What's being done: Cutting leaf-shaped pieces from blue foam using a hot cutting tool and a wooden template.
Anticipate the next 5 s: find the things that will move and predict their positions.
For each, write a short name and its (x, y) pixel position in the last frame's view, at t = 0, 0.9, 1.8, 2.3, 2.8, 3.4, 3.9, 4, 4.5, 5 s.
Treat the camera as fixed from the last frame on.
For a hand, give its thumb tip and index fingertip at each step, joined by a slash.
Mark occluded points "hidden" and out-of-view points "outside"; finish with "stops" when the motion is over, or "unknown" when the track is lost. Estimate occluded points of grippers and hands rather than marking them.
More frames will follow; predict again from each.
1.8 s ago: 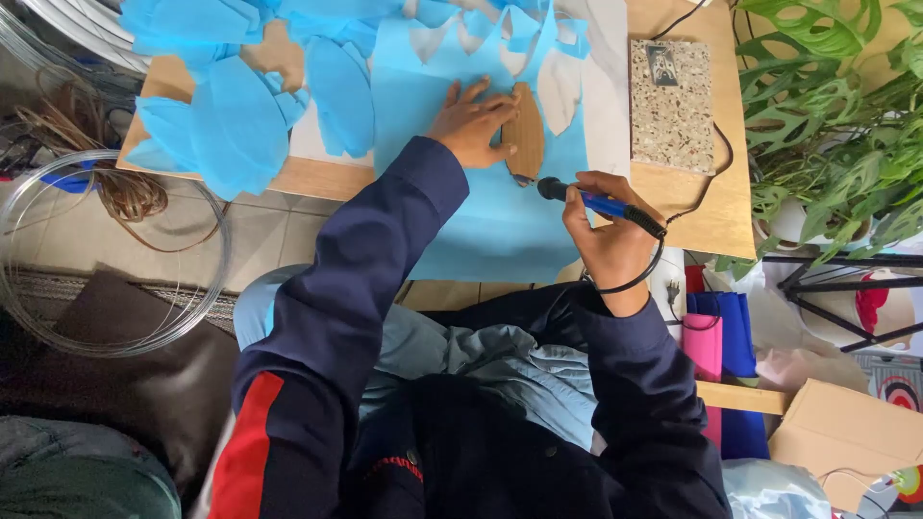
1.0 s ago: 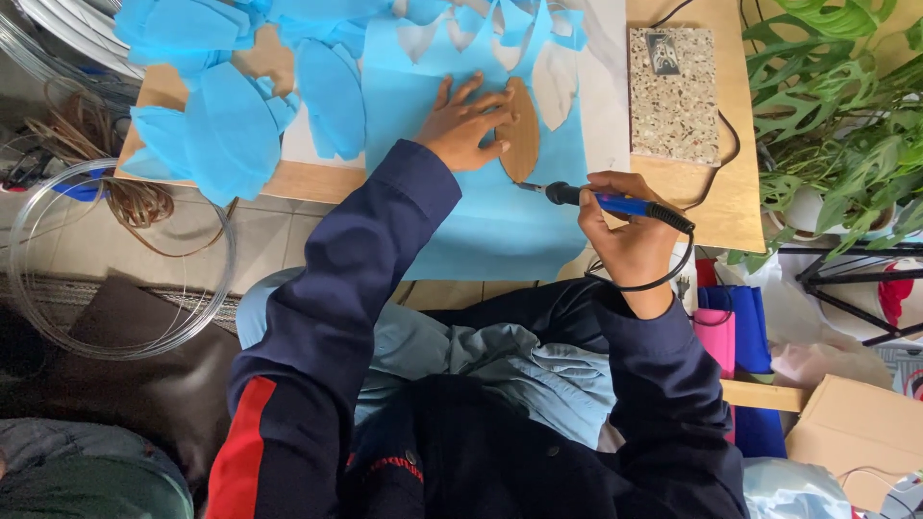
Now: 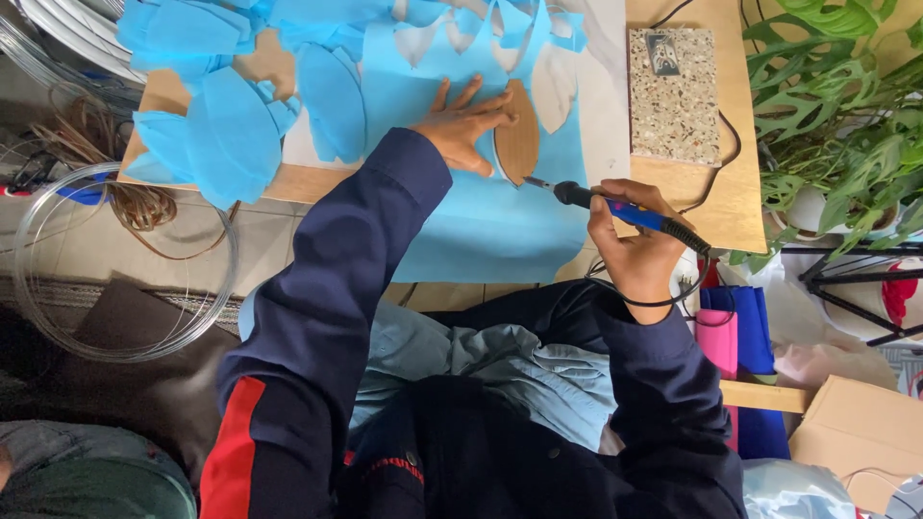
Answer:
blue and black soldering iron: (617, 208) (639, 219) (682, 80) (664, 94) stops
leaf-shaped wooden template: (516, 134) (516, 131) (525, 129) (525, 129) (525, 129) (521, 123) (521, 126) (519, 129) (522, 131) (622, 8)
blue foam sheet with cutouts: (483, 211) (483, 211) (483, 211) (483, 211) (483, 211) (501, 196) (501, 201) (502, 205) (499, 207) (516, 192)
left hand: (478, 173)/(510, 119) (502, 201)/(508, 116) (513, 148)/(507, 126) (513, 141)/(509, 127) (514, 136)/(514, 108) (518, 145)/(512, 112) (512, 149)/(507, 132) (511, 153)/(508, 116) (528, 155)/(509, 71) (522, 126)/(511, 100)
right hand: (596, 206)/(610, 187) (620, 215)/(639, 199) (689, 81)/(670, 86) (729, 89)/(707, 67) (558, 144)/(567, 112) (566, 124)/(574, 121) (556, 76)/(544, 75) (549, 80)/(535, 75) (516, 102)/(528, 71) outside

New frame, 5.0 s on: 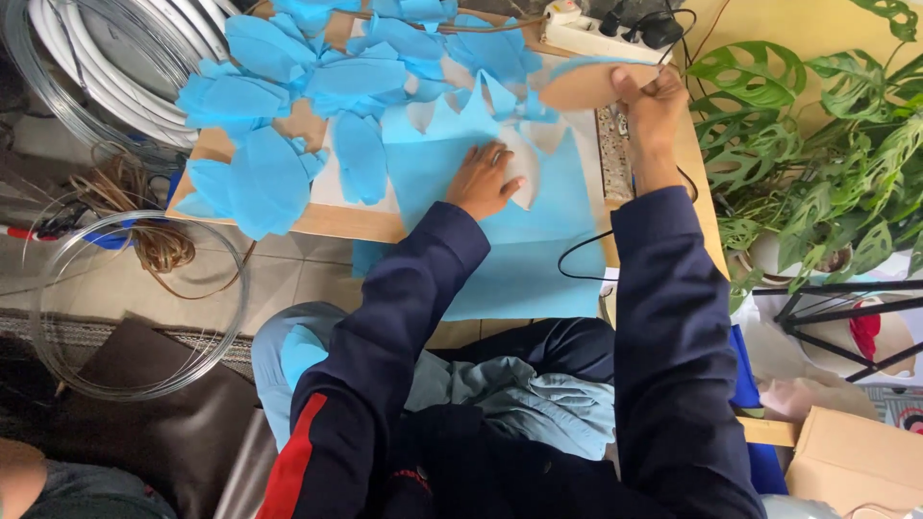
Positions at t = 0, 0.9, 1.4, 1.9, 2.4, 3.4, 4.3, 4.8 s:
leaf-shaped wooden template: (594, 87) (464, 261) (505, 255) (516, 278) (588, 273) (489, 187) (478, 168) (481, 171)
blue foam sheet with cutouts: (516, 231) (489, 240) stops
blue foam leaf piece: (580, 62) (447, 286) (257, 409) (281, 380) (287, 357) stops
left hand: (518, 178)/(509, 158) (426, 277)/(436, 297) (250, 410)/(238, 414) (277, 379)/(256, 383) (334, 357)/(317, 339) (459, 186)/(459, 164) (469, 188)/(467, 164) (468, 189)/(467, 156)
right hand: (620, 73)/(633, 66) (478, 282)/(488, 241) (519, 261)/(538, 228) (531, 284)/(551, 251) (593, 285)/(628, 254) (511, 171)/(511, 184) (471, 207)/(485, 172) (567, 171)/(568, 141)

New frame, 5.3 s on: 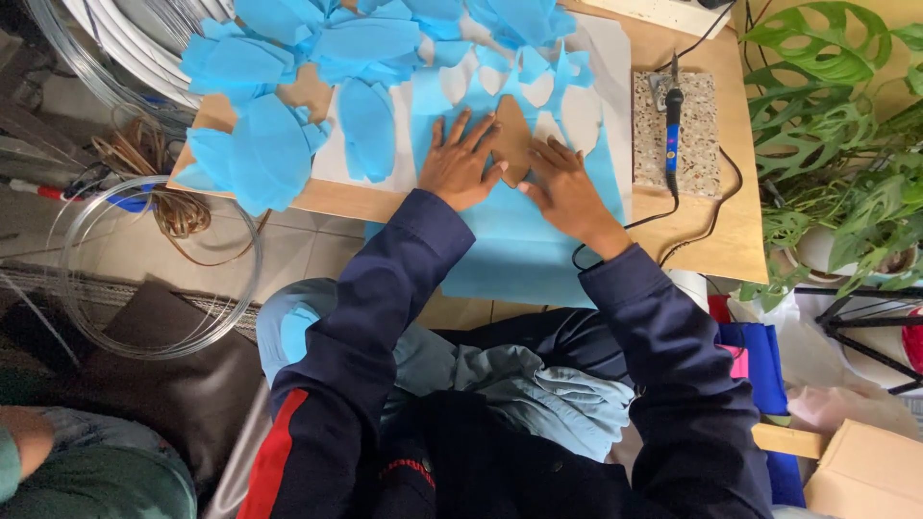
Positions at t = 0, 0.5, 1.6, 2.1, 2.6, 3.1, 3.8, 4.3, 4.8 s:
blue and black soldering iron: (672, 128) (672, 128) (672, 128) (673, 130) (707, 118) (621, 116) (582, 117) (577, 117) (568, 123)
right hand: (520, 183)/(525, 152) (514, 191)/(522, 151) (691, 134)/(696, 98) (676, 151)/(668, 142) (703, 140)/(694, 114) (612, 118)/(613, 97) (575, 117)/(577, 106) (568, 117)/(572, 109) (562, 122)/(562, 116)

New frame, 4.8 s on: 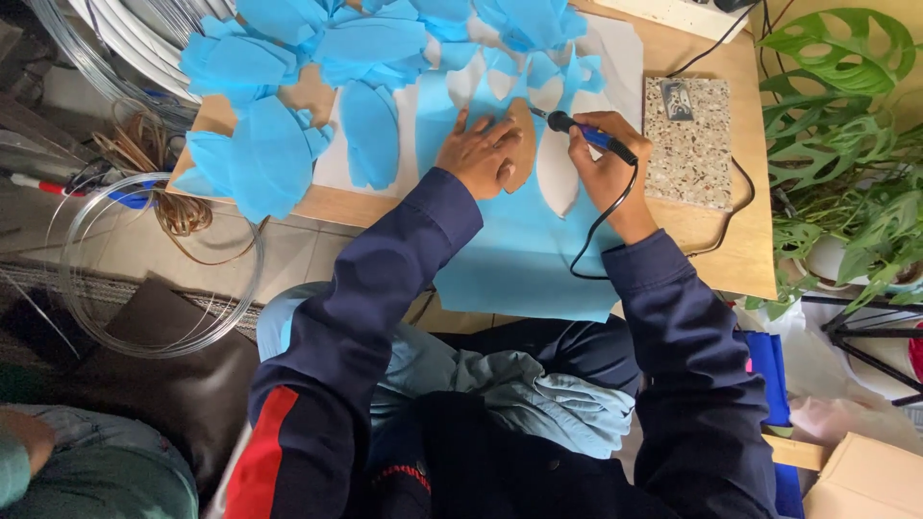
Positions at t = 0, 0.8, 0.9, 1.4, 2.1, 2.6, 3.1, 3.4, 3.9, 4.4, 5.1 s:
blue and black soldering iron: (584, 131) (578, 164) (577, 172) (560, 204) (534, 237) (517, 249) (512, 256) (512, 259) (618, 115) (592, 87) (596, 88)
left hand: (512, 163)/(515, 142) (509, 173)/(517, 141) (510, 173)/(514, 142) (508, 173)/(514, 139) (511, 175)/(514, 140) (511, 174)/(515, 141) (510, 175)/(516, 142) (510, 175)/(516, 144) (509, 176)/(517, 146) (511, 189)/(516, 152) (511, 193)/(513, 161)
right hand: (576, 128)/(576, 121) (570, 158)/(570, 153) (568, 166)/(567, 162) (549, 205)/(554, 191) (523, 238)/(527, 220) (509, 253)/(512, 234) (502, 260)/(502, 238) (503, 262)/(504, 241) (619, 113)/(619, 107) (587, 82)/(583, 82) (594, 86)/(590, 86)

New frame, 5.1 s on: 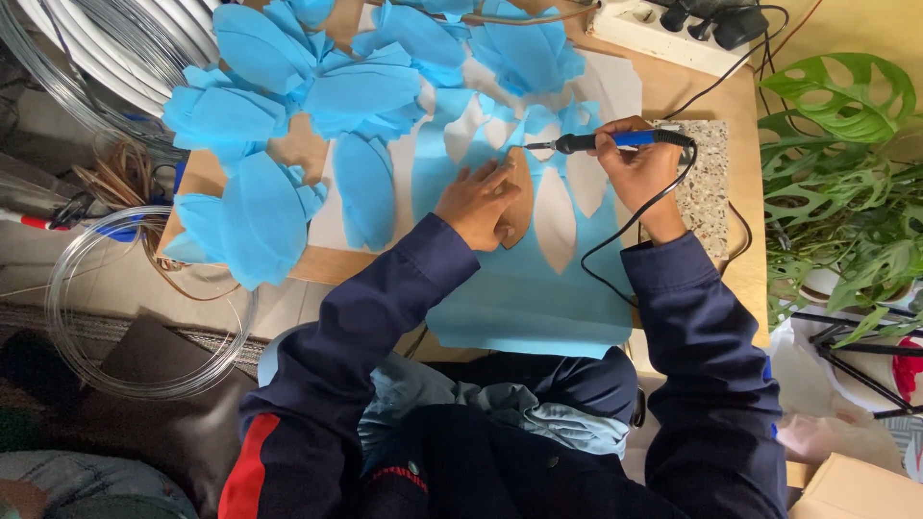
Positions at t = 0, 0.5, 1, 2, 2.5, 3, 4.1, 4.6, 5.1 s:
blue and black soldering iron: (606, 140) (595, 139) (556, 148) (519, 186) (518, 205) (540, 162) (599, 176) (638, 191) (619, 186)
left hand: (509, 232)/(511, 198) (516, 226)/(513, 200) (524, 227)/(521, 204) (531, 220)/(523, 203) (533, 224)/(525, 205) (531, 223)/(528, 203) (525, 223)/(524, 198) stops
right hand: (604, 138)/(599, 137) (589, 140)/(588, 137) (551, 143)/(552, 144) (516, 180)/(513, 191) (515, 197)/(511, 206) (540, 157)/(536, 159) (589, 166)/(593, 166) (632, 182)/(634, 180) (612, 179)/(614, 174)

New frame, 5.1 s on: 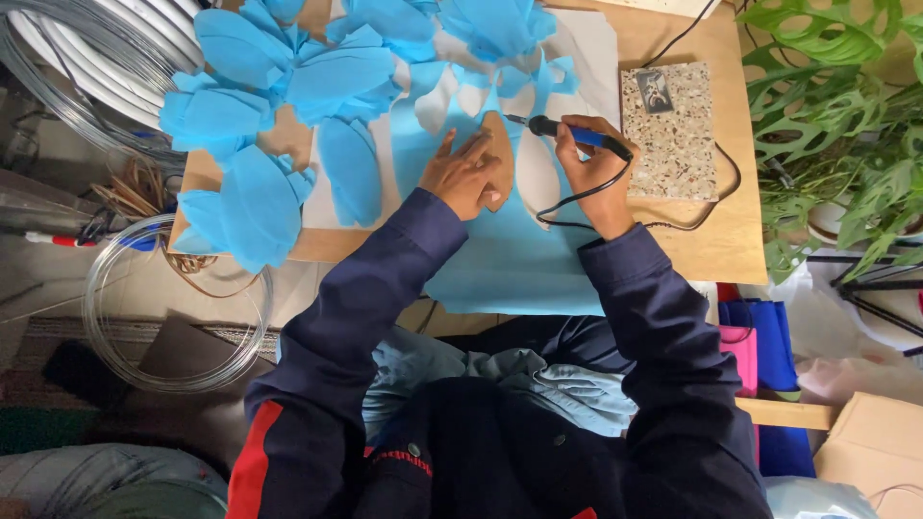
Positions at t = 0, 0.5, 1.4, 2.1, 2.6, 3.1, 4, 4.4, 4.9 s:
blue and black soldering iron: (571, 133) (564, 131) (561, 167) (557, 204) (547, 224) (540, 238) (528, 257) (521, 263) (632, 180)
right hand: (563, 127)/(565, 122) (554, 124)/(558, 121) (551, 159)/(551, 161) (548, 195)/(548, 193) (537, 213)/(535, 209) (530, 226)/(529, 225) (516, 245)/(516, 244) (511, 254)/(510, 252) (640, 175)/(643, 177)

